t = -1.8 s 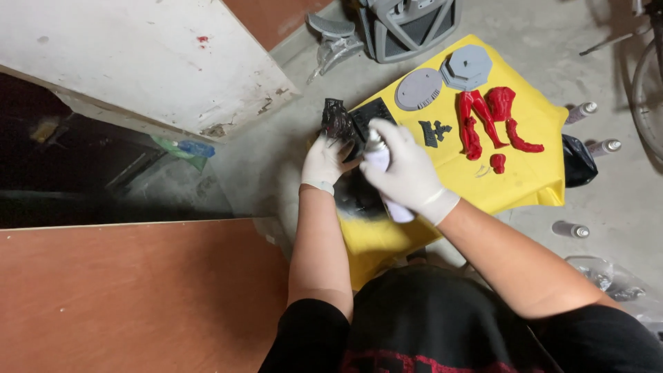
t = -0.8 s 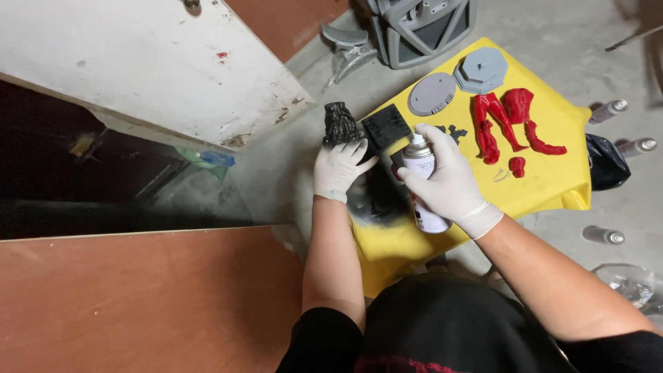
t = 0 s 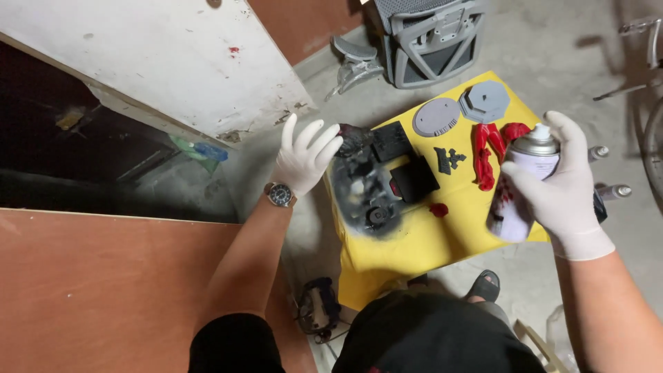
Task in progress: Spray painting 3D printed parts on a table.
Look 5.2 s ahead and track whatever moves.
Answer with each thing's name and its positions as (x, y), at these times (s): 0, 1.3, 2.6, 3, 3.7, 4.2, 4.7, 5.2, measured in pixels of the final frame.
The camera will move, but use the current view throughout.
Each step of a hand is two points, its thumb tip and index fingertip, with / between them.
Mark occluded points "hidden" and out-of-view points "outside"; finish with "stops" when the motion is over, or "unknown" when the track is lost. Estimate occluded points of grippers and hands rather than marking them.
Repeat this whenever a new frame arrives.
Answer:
white spray paint can: (521, 186) (433, 190) (445, 209) (461, 218) (436, 224) (403, 186) (403, 199) (460, 231)
black sculpted figure part: (352, 139) (361, 139) (329, 123) (329, 122) (323, 106) (337, 111) (335, 115) (323, 127)
left hand: (327, 140)/(338, 138) (341, 141)/(358, 135) (320, 140)/(312, 104) (317, 138)/(314, 104) (321, 109)/(302, 106) (335, 108)/(315, 106) (334, 108)/(318, 108) (321, 119)/(302, 115)
right hand: (514, 165)/(546, 116) (403, 175)/(417, 123) (422, 197)/(438, 158) (440, 202)/(459, 165) (416, 210)/(430, 168) (381, 177)/(393, 137) (382, 189)/(388, 149) (434, 220)/(446, 177)

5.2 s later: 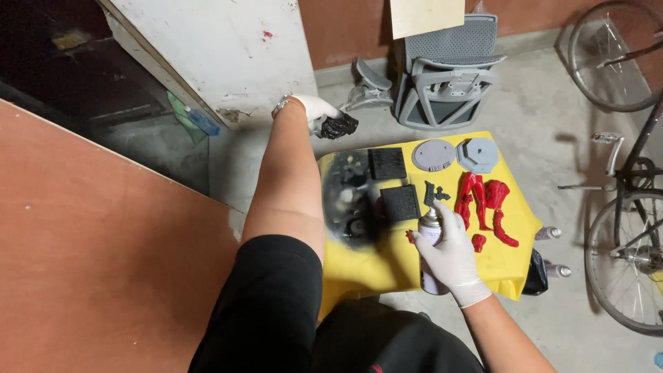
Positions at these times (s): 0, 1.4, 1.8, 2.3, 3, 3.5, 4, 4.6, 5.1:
white spray paint can: (432, 254) outside outside outside (532, 355) (525, 355) stops
black sculpted figure part: (337, 126) (442, 159) (408, 160) (355, 159) (355, 157) (354, 159) (353, 159) (352, 159) (349, 155)
left hand: (339, 117)/(320, 109) (411, 151)/(451, 136) (382, 153)/(409, 143) (337, 157)/(358, 144) (343, 151)/(365, 147) (341, 155)/(367, 149) (339, 153)/(366, 148) (338, 156)/(365, 149) (340, 154)/(363, 137)
right hand: (413, 238)/(433, 203) (582, 365)/(605, 346) outside (564, 370)/(603, 370) (534, 333)/(580, 336) (527, 332)/(572, 337) stops

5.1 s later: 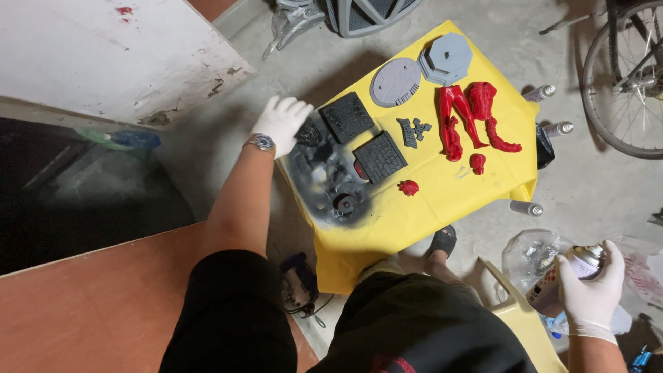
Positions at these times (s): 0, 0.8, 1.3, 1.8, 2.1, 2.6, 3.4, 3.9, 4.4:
white spray paint can: (565, 278) (529, 239) (525, 238) (565, 259) (584, 261) (592, 248) (416, 215) (387, 222) (295, 203)
small cylindrical printed part with a stem: (345, 204) (345, 204) (345, 204) (345, 204) (344, 196) (348, 192) (321, 162) (315, 168) (212, 145)
left hand: (293, 138)/(309, 106) (249, 179)/(253, 195) (332, 228)/(325, 219) (346, 198)/(338, 202) (342, 198)/(339, 204) (339, 198)/(338, 196) (312, 167)/(312, 163) (307, 173)/(304, 168) (206, 158)/(199, 151)
right hand: (561, 257)/(608, 243) (522, 218)/(563, 193) (516, 219)/(551, 190) (556, 239)/(597, 213) (576, 240)/(617, 216) (582, 229)/(623, 203) (393, 211)/(398, 170) (363, 219)/(364, 182) (275, 201)/(258, 159)

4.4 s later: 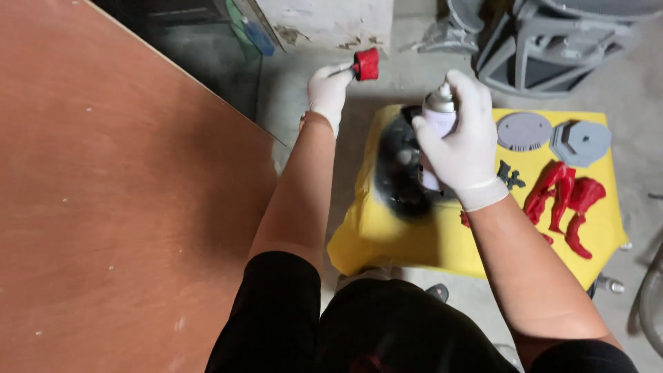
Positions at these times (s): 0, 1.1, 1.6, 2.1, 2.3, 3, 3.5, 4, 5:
white spray paint can: (436, 135) (429, 104) (447, 98) (454, 112) (461, 125) (452, 131) (469, 158) (459, 161) (487, 147)
small cylindrical printed part with a stem: (366, 64) (377, 26) (397, 30) (409, 38) (409, 41) (415, 37) (401, 47) (411, 60) (403, 58)
left hand: (355, 70)/(352, 62) (365, 33)/(364, 25) (383, 36)/(388, 29) (393, 42)/(396, 34) (394, 43)/(398, 35) (400, 43)/(404, 36) (399, 42)/(394, 41) (407, 51)/(404, 50) (392, 54)/(386, 60)
right hand: (419, 123)/(447, 78) (413, 90)/(442, 37) (430, 85)/(462, 32) (434, 96)/(471, 45) (443, 104)/(484, 50) (432, 113)/(464, 65) (448, 145)/(481, 98) (442, 142)/(474, 96) (465, 131)/(510, 83)

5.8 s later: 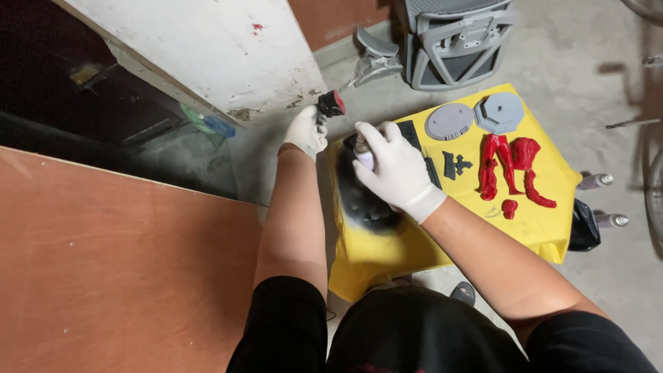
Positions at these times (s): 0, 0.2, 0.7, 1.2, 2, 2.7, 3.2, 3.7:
white spray paint can: (371, 166) (365, 168) (386, 162) (398, 168) (425, 192) (420, 191) (517, 266) (547, 296)
small cylindrical printed part with a stem: (330, 105) (329, 99) (330, 104) (336, 109) (350, 114) (364, 121) (362, 179) (360, 175)
left hand: (320, 106)/(321, 115) (319, 103)/(322, 112) (321, 108)/(326, 116) (327, 108)/(330, 115) (337, 111)/(338, 116) (352, 115)/(353, 113) (357, 174)/(355, 174) (359, 174)/(355, 173)
right hand: (356, 168)/(357, 128) (354, 170)/(355, 132) (367, 157)/(377, 112) (376, 160)/(386, 113) (403, 176)/(422, 133) (395, 181)/(407, 136) (505, 248)/(529, 218) (538, 275)/(577, 255)

